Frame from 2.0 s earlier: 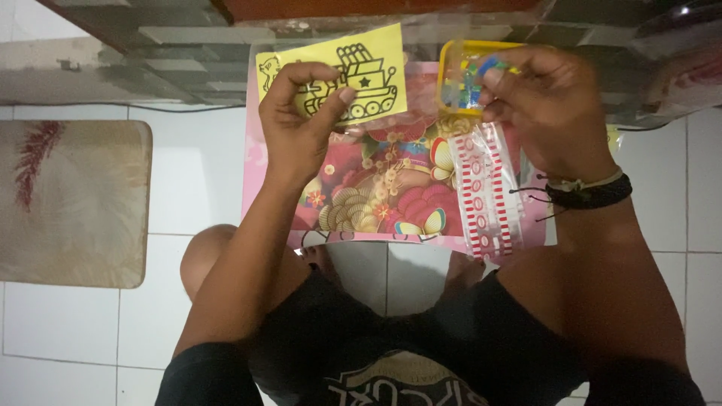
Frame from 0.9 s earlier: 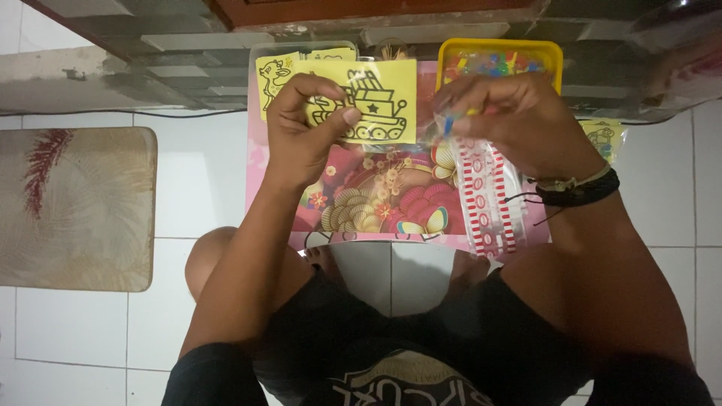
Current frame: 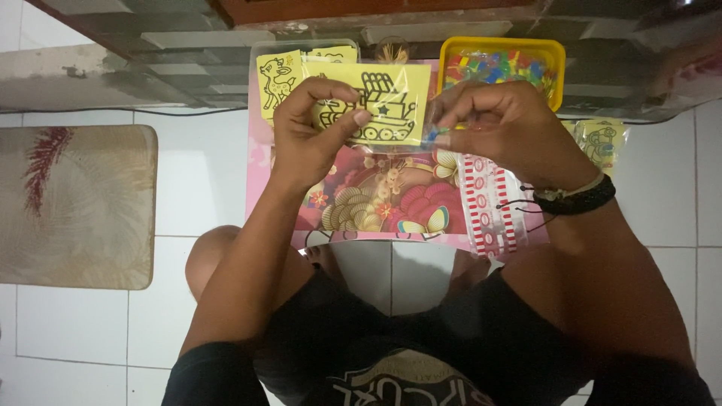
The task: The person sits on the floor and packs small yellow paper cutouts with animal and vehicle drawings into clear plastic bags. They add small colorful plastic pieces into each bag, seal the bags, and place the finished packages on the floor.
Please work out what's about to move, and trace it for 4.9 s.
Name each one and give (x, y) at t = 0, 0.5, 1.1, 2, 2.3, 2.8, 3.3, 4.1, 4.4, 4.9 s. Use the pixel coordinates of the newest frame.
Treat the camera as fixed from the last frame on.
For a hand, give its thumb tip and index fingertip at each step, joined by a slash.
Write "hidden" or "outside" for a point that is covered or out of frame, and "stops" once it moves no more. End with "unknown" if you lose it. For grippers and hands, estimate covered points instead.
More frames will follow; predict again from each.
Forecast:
clear bag with yellow tank card: (375, 105) (375, 110) (386, 108) (391, 107) (384, 87) (368, 85) (367, 94) (331, 75) (349, 84) (349, 85)
bunch of small colorful plastic pieces: (438, 135) (437, 143) (422, 119) (408, 125) (409, 105) (385, 122) (361, 109) (335, 101) (358, 117) (354, 111)
left hand: (364, 112)/(351, 101) (363, 118)/(352, 108) (386, 127)/(376, 101) (401, 124)/(377, 79) (398, 102)/(297, 20) (344, 85)/(383, 124) (383, 108)/(372, 138) (302, 77)/(331, 63) (327, 89)/(361, 83) (359, 98)/(368, 102)
right hand: (436, 146)/(441, 135) (440, 141)/(443, 141) (423, 134)/(442, 125) (419, 128)/(413, 124) (430, 103)/(442, 98) (405, 114)/(388, 112) (386, 146)/(423, 55) (384, 189)/(389, 128) (396, 191)/(373, 131) (392, 193)/(381, 134)

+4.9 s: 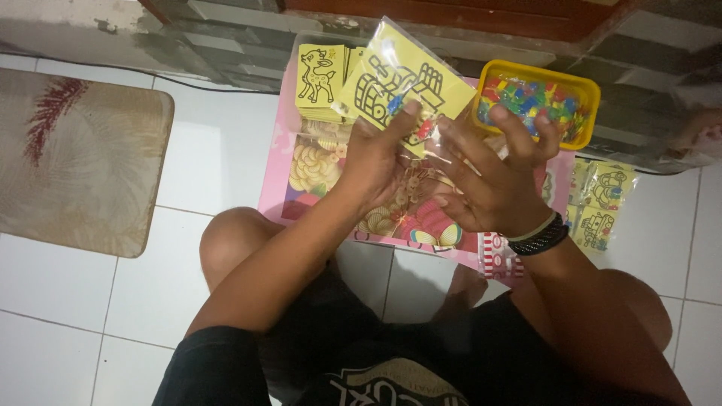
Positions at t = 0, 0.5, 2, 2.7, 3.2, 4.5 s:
clear bag with yellow tank card: (408, 90) (421, 98) (437, 111) (435, 108) (422, 100) (419, 93)
bunch of small colorful plastic pieces: (408, 116) (395, 113) (403, 118) (386, 115) (373, 108) (377, 125)
left hand: (416, 105)/(421, 109) (428, 117)/(432, 105) (422, 115)/(439, 152) (413, 108)/(415, 121) (396, 94)/(433, 103) (407, 106)/(443, 104)
right hand: (434, 203)/(430, 143) (421, 199)/(425, 153) (404, 205)/(419, 127) (411, 193)/(401, 146) (408, 182)/(401, 148) (474, 110)/(468, 108)

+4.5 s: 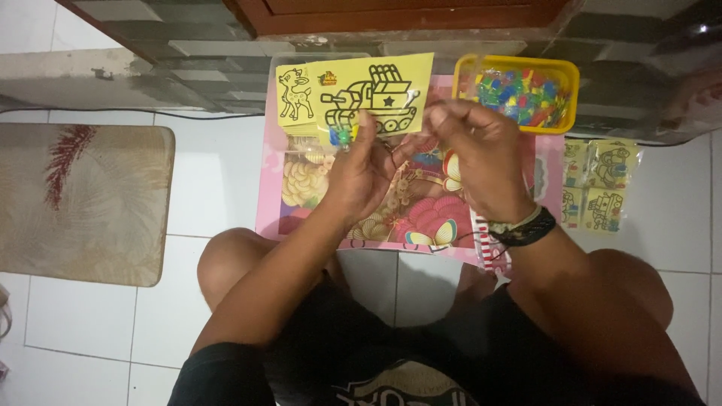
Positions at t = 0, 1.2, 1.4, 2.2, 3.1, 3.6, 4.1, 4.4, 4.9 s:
clear bag with yellow tank card: (378, 99) (407, 111) (404, 116) (401, 181) (313, 118) (310, 107) (304, 105) (321, 116) (407, 174)
bunch of small colorful plastic pieces: (343, 135) (397, 148) (399, 147) (404, 205) (324, 135) (332, 128) (329, 124) (339, 136) (406, 192)
left hand: (366, 113)/(407, 107) (395, 121)/(353, 145) (397, 123)/(365, 81) (396, 168)/(425, 124) (292, 114)/(300, 83) (299, 105)/(291, 65) (296, 100)/(280, 63) (312, 111)/(299, 79) (397, 165)/(413, 150)
right hand: (431, 109)/(426, 108) (462, 90)/(455, 95) (460, 94)/(459, 110) (437, 143)/(440, 145) (409, 84)/(421, 77) (407, 66)/(421, 70) (404, 81)/(420, 81) (444, 48)/(433, 46) (448, 135)/(448, 131)

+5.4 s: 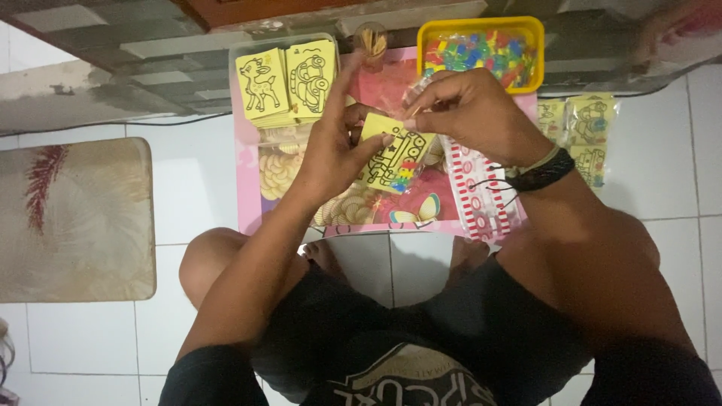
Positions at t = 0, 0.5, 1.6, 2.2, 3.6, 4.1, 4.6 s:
clear bag with yellow tank card: (395, 152) (372, 151) (382, 81) (380, 93) (347, 68) (363, 63) (375, 142)
bunch of small colorful plastic pieces: (403, 176) (378, 181) (375, 123) (369, 125) (345, 104) (364, 113) (393, 161)
thin wooden stick: (416, 113) (394, 115) (425, 86) (389, 109) hidden hidden hidden
left hand: (390, 138)/(358, 55) (380, 134)/(373, 106) (364, 120)/(359, 89) (362, 115)/(351, 115) (338, 95)/(313, 106) (354, 103)/(352, 96) (374, 121)/(369, 90)
right hand: (404, 125)/(405, 118) (401, 108)/(395, 103) (418, 79)/(418, 75) (401, 110)/(396, 101) (457, 38)/outside (405, 79)/(408, 52) (386, 116)/(385, 109)

